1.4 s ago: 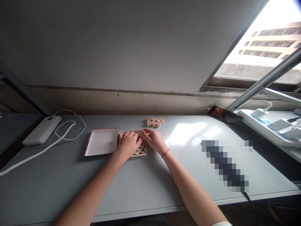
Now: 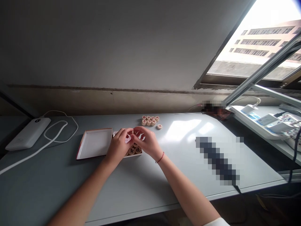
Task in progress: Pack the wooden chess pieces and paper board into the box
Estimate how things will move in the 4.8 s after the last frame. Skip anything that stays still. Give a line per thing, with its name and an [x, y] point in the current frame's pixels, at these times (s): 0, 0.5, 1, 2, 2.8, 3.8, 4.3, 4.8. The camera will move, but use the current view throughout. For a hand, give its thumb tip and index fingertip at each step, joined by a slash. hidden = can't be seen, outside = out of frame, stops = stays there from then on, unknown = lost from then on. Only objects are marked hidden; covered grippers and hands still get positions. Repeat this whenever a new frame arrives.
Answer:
round wooden chess piece, red character: [131, 132] [160, 126] [160, 123] stops
round wooden chess piece, black character: hidden hidden hidden [125, 135] [130, 134] [150, 129] [147, 126] [145, 126]
round wooden chess piece, black character: hidden hidden hidden [125, 146] [125, 146] [125, 146] [125, 146] [135, 140]
left hand: [132, 136]/[134, 132] [129, 135]/[131, 130] [125, 134]/[129, 133] [125, 137]/[125, 135] [131, 137]/[132, 131] [114, 137]/[118, 131] [115, 136]/[119, 130] [126, 144]/[124, 149]
right hand: [132, 135]/[131, 133] [161, 128]/[160, 126] [160, 125]/[159, 121] [130, 138]/[127, 134] [134, 134]/[136, 130] [151, 131]/[149, 128] [146, 129]/[146, 127] [136, 134]/[140, 143]

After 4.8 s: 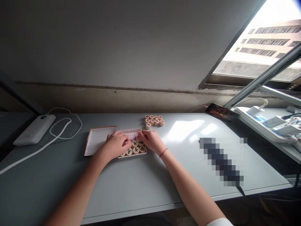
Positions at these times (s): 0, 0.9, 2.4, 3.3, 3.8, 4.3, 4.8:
round wooden chess piece, black character: [139, 138] [154, 129] hidden [154, 128] stops
round wooden chess piece, black character: hidden [128, 127] hidden [154, 125] stops
round wooden chess piece, black character: [135, 143] [135, 143] hidden [159, 128] stops
round wooden chess piece, black character: hidden hidden hidden [136, 133] [139, 135] [159, 126] [159, 125]
left hand: [130, 142]/[127, 147] [130, 130]/[129, 124] [132, 137]/[131, 144] [137, 134]/[137, 131] [140, 139]/[142, 133] [137, 139]/[140, 136] [137, 138]/[140, 138]
right hand: [139, 133]/[143, 141] [157, 130]/[157, 130] [147, 129]/[146, 130] [158, 127]/[159, 127] [139, 137]/[138, 134] [158, 130]/[158, 128] [159, 130]/[159, 128]

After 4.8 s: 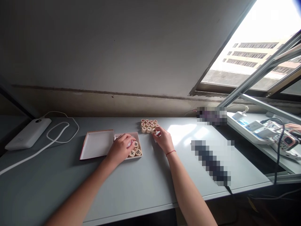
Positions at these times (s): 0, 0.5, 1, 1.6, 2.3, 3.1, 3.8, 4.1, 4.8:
round wooden chess piece, black character: [136, 144] [136, 144] [136, 144] [136, 140] [159, 132] stops
round wooden chess piece, black character: hidden hidden hidden hidden [124, 139] [159, 131] stops
round wooden chess piece, black character: [119, 155] [119, 155] [119, 155] [119, 155] [119, 155] [119, 155] [119, 155] [119, 156] [129, 141]
left hand: [133, 142]/[136, 142] [132, 141]/[135, 142] [133, 143]/[133, 147] [137, 142]/[135, 143] [126, 141]/[126, 135] [123, 153]/[124, 145] [124, 160]/[122, 155] [122, 160]/[120, 158] [133, 143]/[132, 142]
right hand: [155, 134]/[154, 132] [154, 134]/[154, 132] [151, 132]/[151, 132] [140, 139]/[138, 140] [158, 129]/[158, 130] [159, 134]/[158, 134] [134, 137]/[134, 142] [136, 139]/[137, 145] [133, 141]/[131, 141]

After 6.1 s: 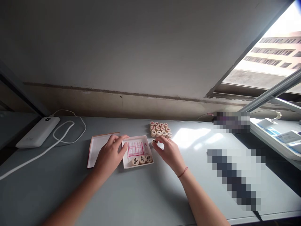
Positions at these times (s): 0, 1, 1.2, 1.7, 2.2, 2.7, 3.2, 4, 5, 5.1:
round wooden chess piece, black character: [135, 161] [134, 159] [134, 159] [140, 150] [161, 142] stops
round wooden chess piece, black character: hidden hidden hidden [139, 153] [136, 149] [153, 143] [162, 141] [161, 138] stops
round wooden chess piece, black character: [142, 160] [142, 160] [142, 160] [142, 160] [142, 160] [142, 160] [142, 160] [142, 160] [166, 144] [166, 144]
left hand: [126, 143]/[128, 139] [135, 155]/[133, 158] [135, 157]/[134, 162] [140, 153]/[142, 151] [137, 151]/[140, 145] [143, 158]/[144, 147] [142, 162]/[145, 154] [141, 162]/[141, 160] [144, 158]/[143, 153] [144, 159]/[143, 155]
right hand: [155, 142]/[155, 144] [146, 146]/[149, 155] [146, 146]/[153, 157] [144, 152]/[139, 150] [166, 142]/[165, 142] [151, 148]/[151, 145] [164, 144]/[163, 141] [147, 152]/[146, 156] [163, 142]/[171, 150] [153, 152]/[156, 153]

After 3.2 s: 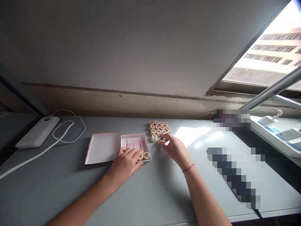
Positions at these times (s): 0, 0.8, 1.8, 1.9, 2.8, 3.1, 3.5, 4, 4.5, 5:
round wooden chess piece, black character: [141, 156] [141, 159] [165, 143] stops
round wooden chess piece, black character: hidden hidden [141, 154] [142, 155] [166, 139] stops
round wooden chess piece, black character: [146, 155] [146, 155] [146, 155] [146, 155] [146, 155] [146, 155] [147, 159] [148, 155] [161, 148] [172, 142]
left hand: [141, 160]/[144, 153] [140, 161]/[140, 159] [143, 157]/[142, 152] [143, 158]/[142, 154] [143, 160]/[145, 153] [144, 162]/[145, 152] [145, 161]/[149, 155] [144, 157]/[148, 152] stops
right hand: [163, 143]/[162, 140] [146, 150]/[145, 154] [162, 141]/[170, 149] [152, 150]/[155, 152] [168, 143]/[166, 139] [168, 141]/[168, 141] [151, 153]/[144, 150] [152, 153]/[150, 155] unknown

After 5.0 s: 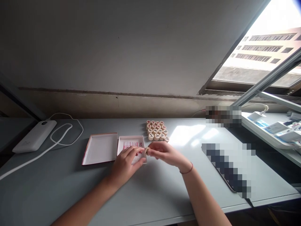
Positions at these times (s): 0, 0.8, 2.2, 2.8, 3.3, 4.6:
round wooden chess piece, black character: [147, 151] [166, 138] stops
folded paper chess board with red lines: [130, 145] [130, 145] [159, 154] [163, 153] stops
left hand: [144, 158]/[144, 152] [118, 146]/[121, 140] [120, 158]/[119, 164] [128, 164]/[128, 162] [134, 169]/[131, 172] [134, 170]/[129, 174]
right hand: [149, 150]/[149, 154] [165, 142]/[171, 147] [162, 147]/[163, 144] [166, 151]/[167, 152] [139, 163]/[141, 166] [142, 162]/[144, 168]

